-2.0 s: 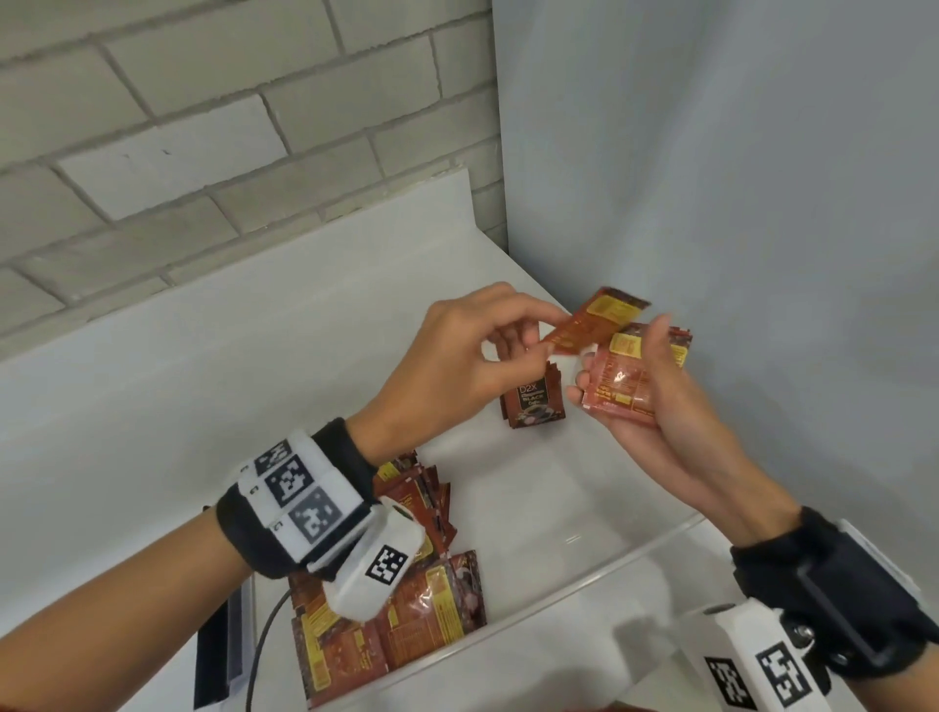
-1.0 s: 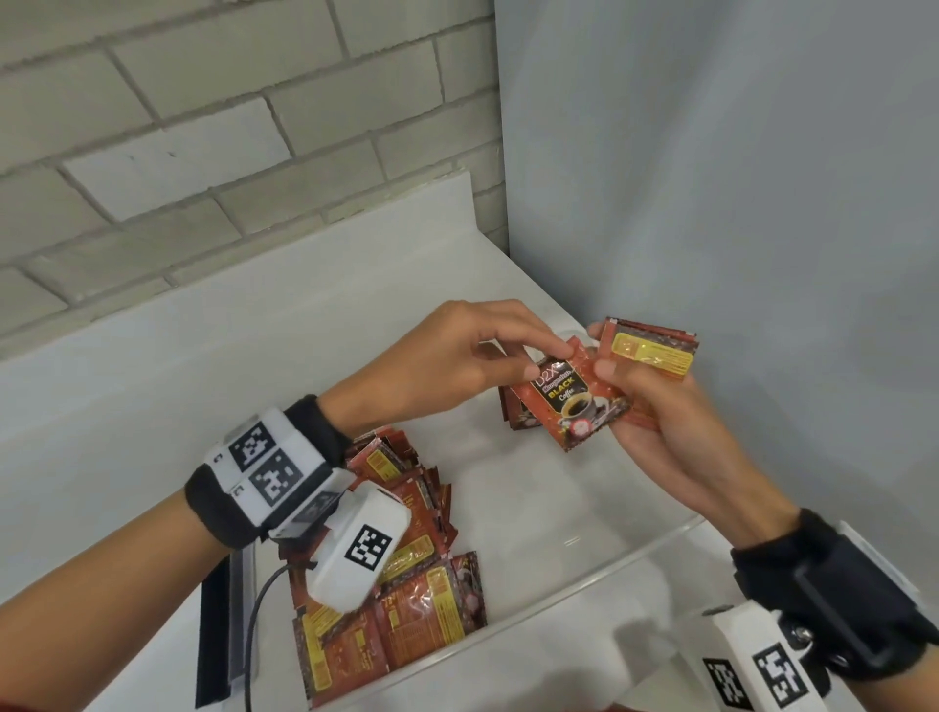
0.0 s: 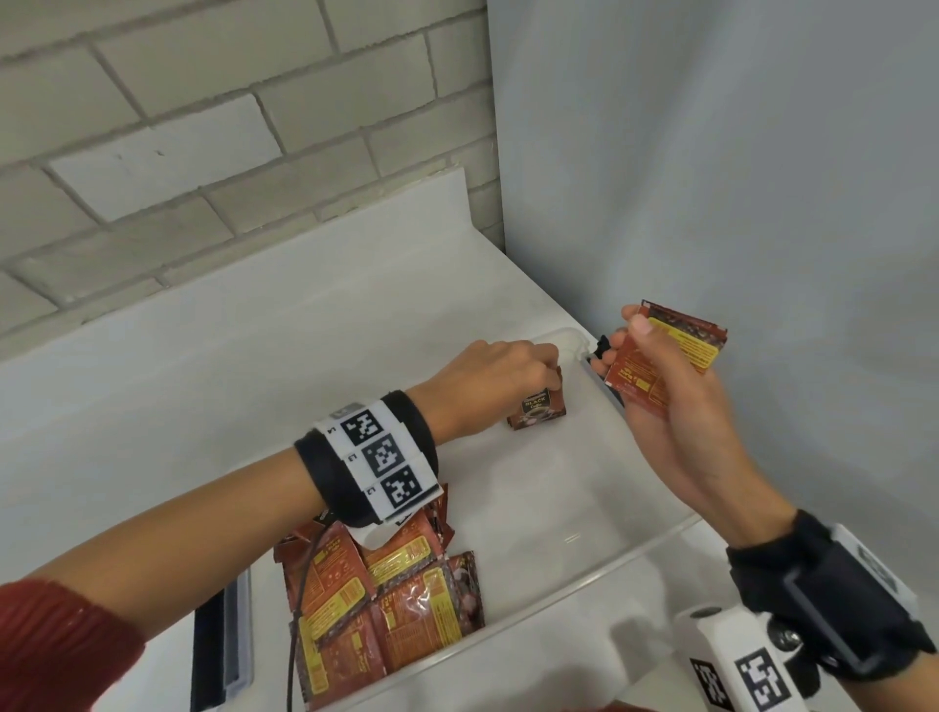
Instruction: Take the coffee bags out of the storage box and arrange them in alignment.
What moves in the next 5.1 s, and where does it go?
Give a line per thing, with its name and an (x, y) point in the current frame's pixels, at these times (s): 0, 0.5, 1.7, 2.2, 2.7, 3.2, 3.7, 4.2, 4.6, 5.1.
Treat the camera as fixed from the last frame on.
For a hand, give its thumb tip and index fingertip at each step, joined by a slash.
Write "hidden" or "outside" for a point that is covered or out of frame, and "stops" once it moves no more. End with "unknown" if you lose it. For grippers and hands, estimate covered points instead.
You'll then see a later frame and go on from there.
red coffee sachet: (663, 361) (660, 362) (575, 338) (563, 373) (541, 382) (540, 404) (545, 405) (549, 405) (540, 401) (540, 401)
red coffee sachet: hidden hidden (625, 370) (637, 365) (663, 354) (665, 354) (663, 358) (651, 363) (621, 359) (596, 353)
left hand: (519, 378)/(562, 377) (518, 388)/(551, 380) (541, 358)/(568, 324) (548, 382)/(560, 336) (522, 361)/(541, 349) (525, 387)/(549, 389) (556, 405)/(542, 393) (546, 412)/(555, 408) (549, 316)/(558, 325) (545, 357)/(558, 329)
right hand: (638, 322)/(624, 311) (650, 312)/(621, 313) (664, 311)/(586, 332) (587, 361)/(568, 338) (616, 336)/(623, 310) (622, 329)/(621, 309) (644, 325)/(623, 311) (645, 342)/(611, 314) (611, 343)/(601, 328) (599, 348)/(561, 332)

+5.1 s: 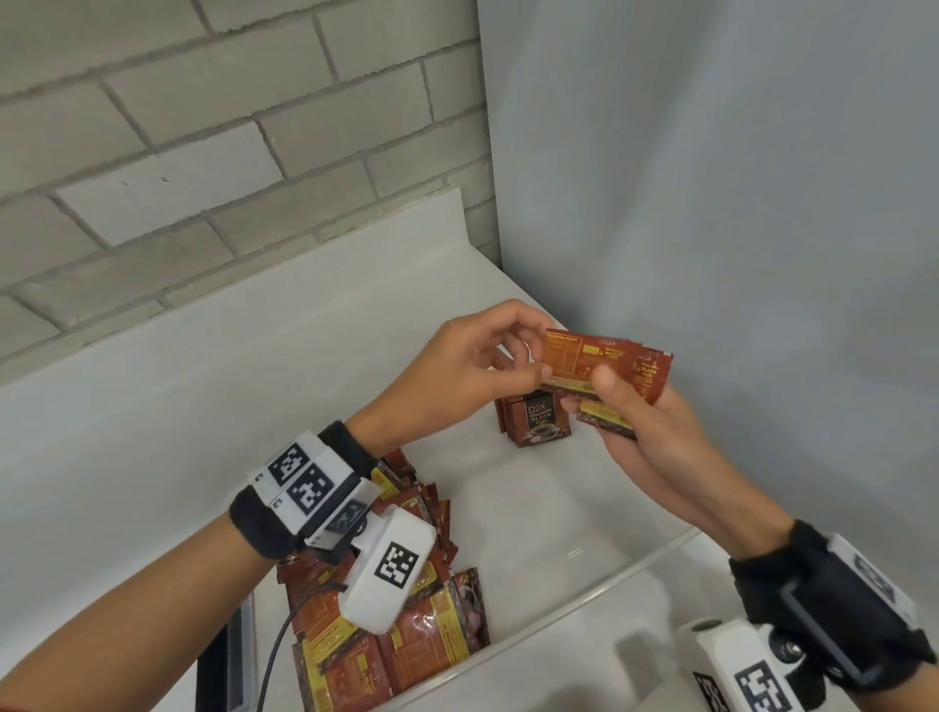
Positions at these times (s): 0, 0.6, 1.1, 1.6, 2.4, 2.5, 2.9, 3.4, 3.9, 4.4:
red coffee sachet: (594, 368) (555, 403) (552, 395) (546, 418) (552, 421) (553, 421) (542, 424) (542, 424) (542, 424) hidden
red coffee sachet: hidden (624, 402) (654, 373) (664, 370) (645, 378) (640, 377) (613, 351) (565, 330) (530, 373) (548, 417)
left hand: (545, 373)/(557, 345) (524, 347)/(560, 342) (531, 389)/(543, 375) (535, 412)/(554, 418) (550, 425)/(562, 423) (552, 420)/(563, 412) (555, 318)/(574, 355) (536, 350)/(547, 316) (527, 403)/(525, 379) (543, 439)/(532, 429)
right hand: (597, 364)/(559, 348) (578, 383)/(553, 379) (607, 355)/(610, 334) (634, 340)/(619, 325) (640, 352)/(615, 338) (632, 356)/(613, 348) (607, 356)/(604, 340) (600, 389)/(573, 330) (565, 386)/(558, 383) (559, 447)/(544, 452)

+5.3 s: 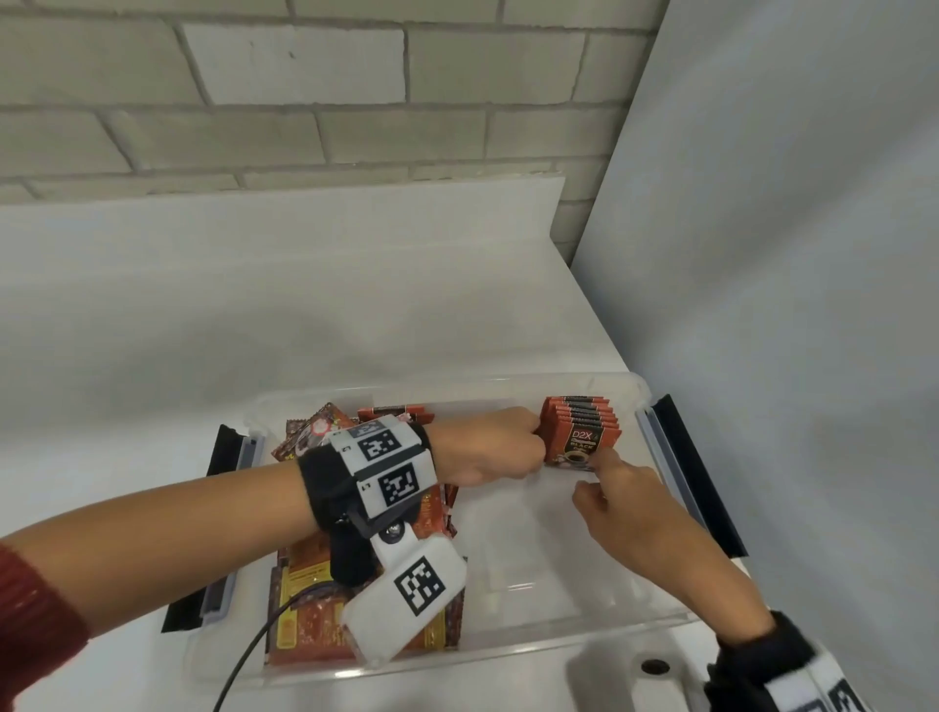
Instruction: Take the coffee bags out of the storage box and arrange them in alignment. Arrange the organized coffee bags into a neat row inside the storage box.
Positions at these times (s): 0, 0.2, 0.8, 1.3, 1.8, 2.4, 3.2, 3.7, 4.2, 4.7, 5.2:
red coffee sachet: (582, 440) (583, 440) (582, 437) (583, 440) (582, 441) (573, 467) stops
row of red coffee sachets: (580, 427) (580, 427) (576, 424) (576, 426) (564, 457) stops
bunch of red coffee sachets: hidden hidden hidden hidden hidden (402, 526) (371, 544) (373, 558) (496, 431) (563, 427) (547, 414)
left hand: (526, 466)/(546, 450) (527, 466)/(544, 461) (539, 473)/(566, 459) (540, 473)/(566, 455) (543, 475)/(586, 457) (496, 450)/(528, 427) (325, 549)/(377, 430) (335, 593)/(386, 487) (470, 402)/(464, 376) (568, 412)/(581, 410) (568, 414)/(597, 389)
right hand: (575, 477)/(572, 457) (576, 476)/(572, 456) (584, 442)/(583, 410) (599, 446)/(592, 404) (586, 484)/(573, 445) (535, 499)/(523, 470) (397, 566)/(412, 506) (394, 590)/(374, 549) (525, 412)/(501, 388) (585, 417)/(596, 381) (531, 430)/(564, 370)

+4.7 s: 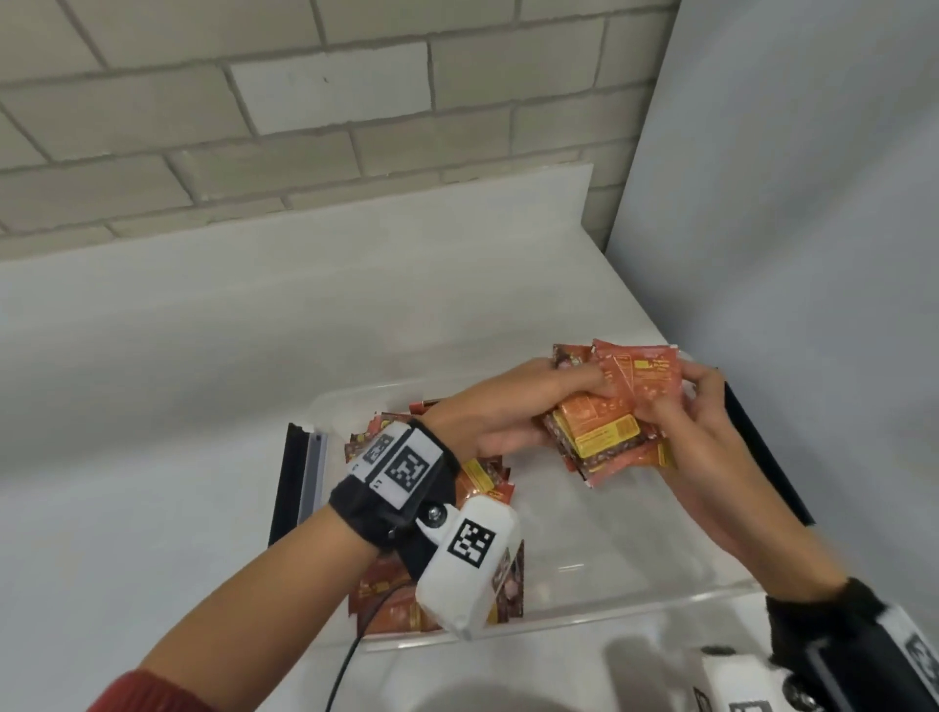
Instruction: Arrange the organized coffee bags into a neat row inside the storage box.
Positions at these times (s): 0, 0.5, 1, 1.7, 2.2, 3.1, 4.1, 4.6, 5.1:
bunch of red coffee sachets: (613, 408) (596, 394) (585, 368) (590, 356) (589, 377) (600, 366) (605, 374) stops
left hand: (617, 392)/(630, 390) (617, 393)/(645, 368) (588, 380)/(605, 340) (577, 335)/(581, 290) (595, 350)/(605, 317) (580, 348)/(579, 333) (589, 334)/(598, 350) (581, 349)/(597, 367) (574, 310)/(573, 368)
right hand: (635, 396)/(644, 360) (582, 408)/(611, 349) (622, 397)/(666, 371) (639, 380)/(631, 354) (618, 398)/(615, 362) (652, 381)/(656, 348) (642, 382)/(638, 353) (623, 397)/(618, 360) (633, 391)/(629, 351)

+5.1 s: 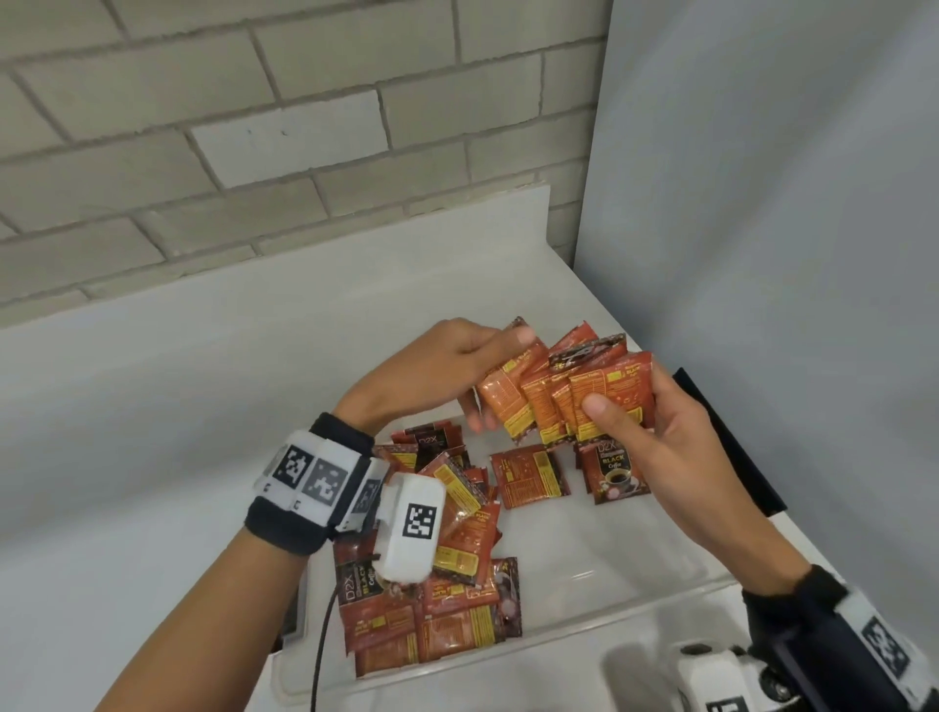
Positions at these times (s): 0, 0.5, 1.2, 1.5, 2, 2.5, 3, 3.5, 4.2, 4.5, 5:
bunch of red coffee sachets: (569, 385) (642, 381) (660, 396) (614, 436) (636, 419) (637, 395) (607, 399) (627, 437) (637, 430) (644, 424) (682, 442)
red coffee sachet: (528, 476) (528, 476) (540, 472) (546, 453) (572, 417) hidden hidden hidden hidden hidden hidden
left hand: (531, 329)/(539, 383) (569, 347)/(540, 407) (530, 467)/(523, 451) (551, 420)/(555, 434) (567, 404)/(596, 379) (637, 507)/(699, 314) (617, 461)/(625, 296) (650, 491)/(675, 323) (689, 508)/(691, 398) (675, 486)/(693, 367) (667, 500)/(756, 366)
right hand: (594, 400)/(588, 362) (654, 373)/(617, 360) (674, 385)/(630, 372) (606, 424)/(586, 407) (642, 393)/(610, 366) (593, 389)/(617, 356) (637, 403)/(602, 398) (599, 383)/(565, 392) (606, 456)/(582, 401) (591, 447)/(578, 394) (616, 453)/(590, 392)

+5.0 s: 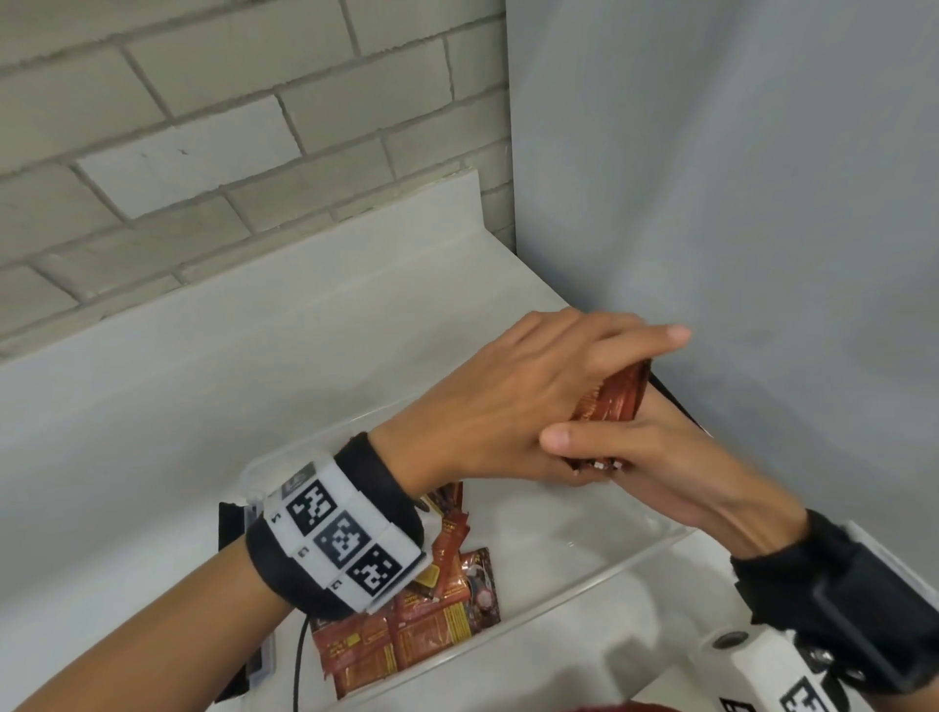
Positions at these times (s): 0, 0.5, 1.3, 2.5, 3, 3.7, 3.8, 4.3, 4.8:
red coffee sachet: hidden (571, 439) (563, 409) (558, 408) (558, 408) (558, 408) (558, 408) hidden hidden
row of red coffee sachets: hidden (564, 422) (555, 391) (550, 404) stops
bunch of red coffee sachets: (610, 411) (723, 381) (707, 397) (649, 410) (649, 407) (654, 400) (663, 394) (709, 380) (705, 381)
red coffee sachet: hidden (715, 364) (694, 383) (598, 358) (585, 390) (602, 355) (592, 340) (561, 412) (566, 415)
left hand: (609, 468)/(666, 327) (567, 384)/(568, 363) (542, 454)/(567, 426) (578, 351)/(582, 318) (558, 367)/(581, 366) (571, 362)/(580, 341) (557, 342)/(574, 323) (546, 414)/(577, 411) (556, 413)/(589, 405)
right hand: (546, 434)/(521, 376) (698, 363)/(651, 316) (729, 409)/(671, 351) (646, 386)/(585, 361) (641, 394)/(590, 366) (621, 382)/(593, 354) (629, 378)/(612, 349) (680, 361)/(683, 345) (675, 362)/(679, 347)

